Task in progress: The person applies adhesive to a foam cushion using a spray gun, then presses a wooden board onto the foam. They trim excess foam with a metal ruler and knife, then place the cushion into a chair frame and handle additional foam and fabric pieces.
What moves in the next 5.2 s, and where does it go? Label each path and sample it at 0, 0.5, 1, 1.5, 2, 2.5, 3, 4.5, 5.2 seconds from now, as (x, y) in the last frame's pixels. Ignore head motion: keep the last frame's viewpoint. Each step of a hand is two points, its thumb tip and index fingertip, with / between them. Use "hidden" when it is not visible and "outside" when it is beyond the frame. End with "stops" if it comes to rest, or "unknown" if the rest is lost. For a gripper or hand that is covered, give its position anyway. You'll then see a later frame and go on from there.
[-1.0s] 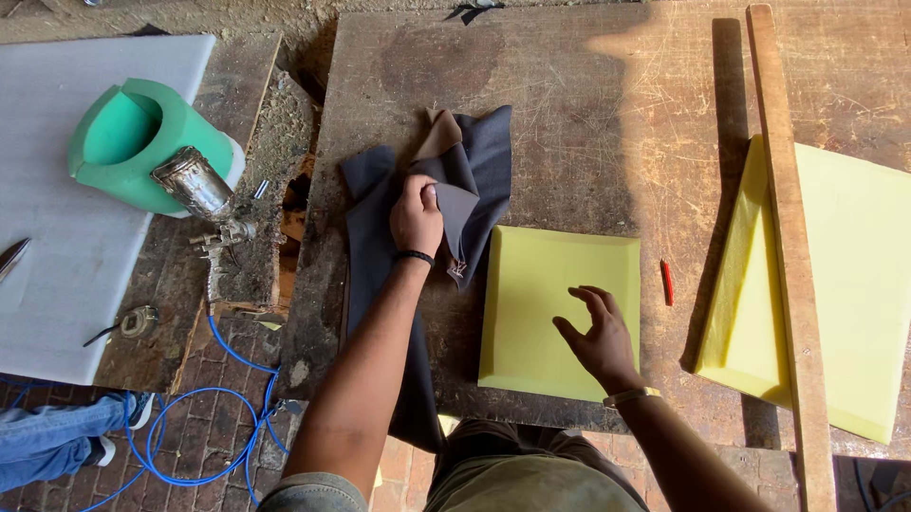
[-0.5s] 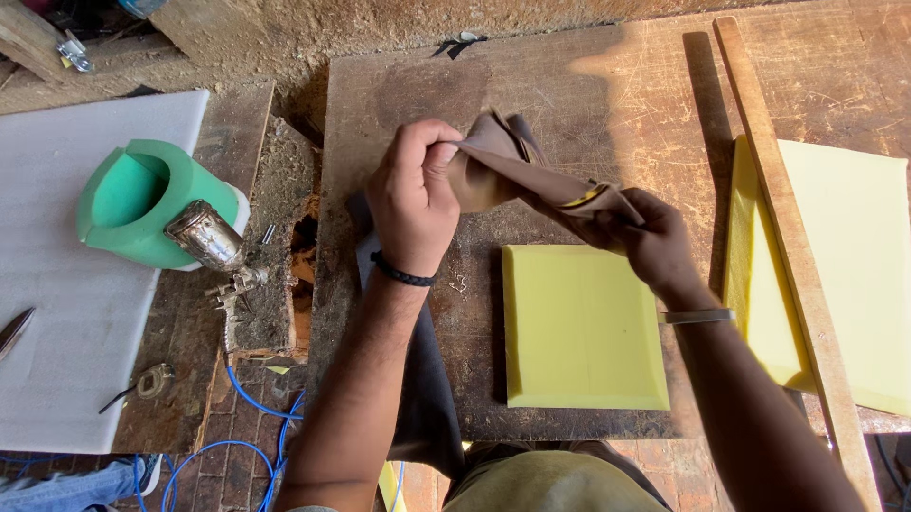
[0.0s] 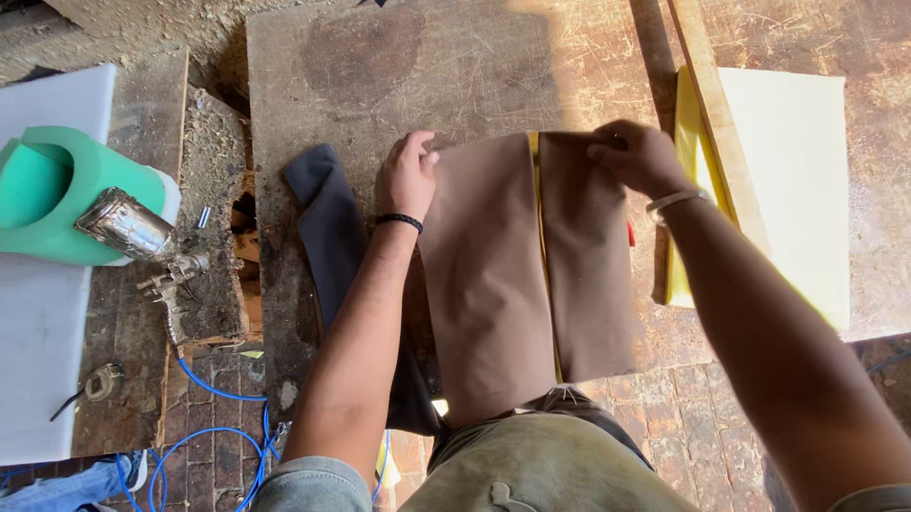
brown fabric cover with gray backing: (524, 263) (539, 273) (549, 267) (692, 188) (711, 228) stops
metal spray gun: (151, 249) (151, 249) (151, 249) (151, 249) (151, 249) (160, 241) (318, 226) (597, 296) (623, 280)
blue air hose: (221, 391) (221, 391) (221, 391) (221, 391) (221, 391) (221, 391) (221, 391) (577, 469) (569, 463)
left hand: (434, 153)/(422, 133) (484, 320)/(454, 317) (473, 273)/(464, 271) (563, 299)/(550, 282) (395, 341)/(380, 312) (200, 283)/(173, 287) (321, 321)/(308, 306) (557, 479)/(557, 464) (553, 467)/(549, 452)
right hand: (593, 160)/(604, 142) (607, 314)/(619, 316) (613, 286)/(612, 274) (709, 204)/(713, 190) (523, 276)/(541, 248) (305, 333)/(304, 320) (297, 317)/(327, 276) (578, 342)/(580, 335) (588, 328)/(594, 310)

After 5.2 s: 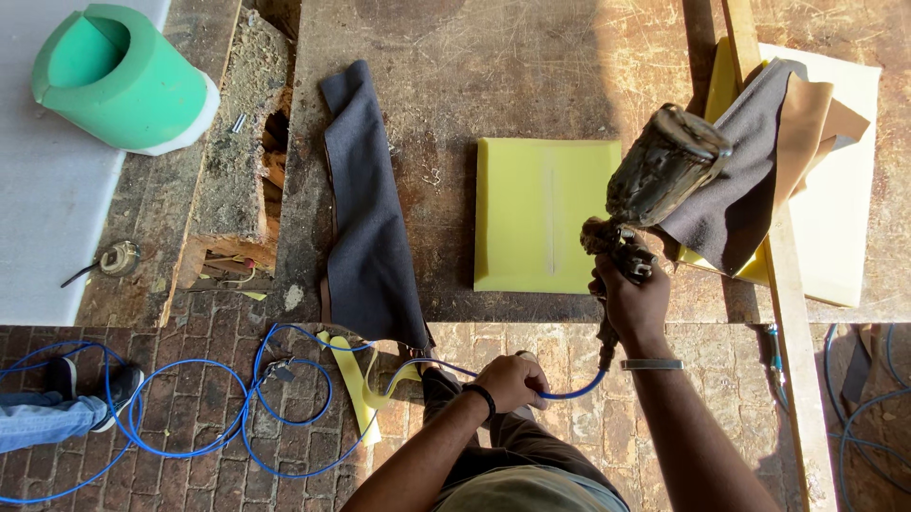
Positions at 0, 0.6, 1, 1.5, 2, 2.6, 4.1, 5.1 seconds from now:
brown fabric cover with gray backing: (762, 164) (762, 164) (762, 164) (762, 164) (762, 164) (762, 164) (476, 233) (495, 262)
metal spray gun: (643, 202) (466, 174) (237, 140) (210, 132) (224, 150) (188, 155) stops
blue air hose: (562, 395) (406, 359) (67, 249) (67, 249) (67, 249) (67, 249) (67, 249) hidden
left hand: (544, 409)/(542, 395) (415, 380)/(419, 356) (275, 251)/(266, 225) (242, 215)/(238, 202) (233, 228)/(220, 201) (386, 218)/(377, 193) (455, 140)/(439, 102) (513, 175)/(514, 154)
right hand: (600, 260)/(608, 247) (435, 231)/(458, 205) (235, 212)/(272, 169) (211, 200)/(240, 156) (258, 216)/(270, 201) (604, 257)/(619, 249) (510, 331)/(490, 328) (513, 346)/(509, 347)

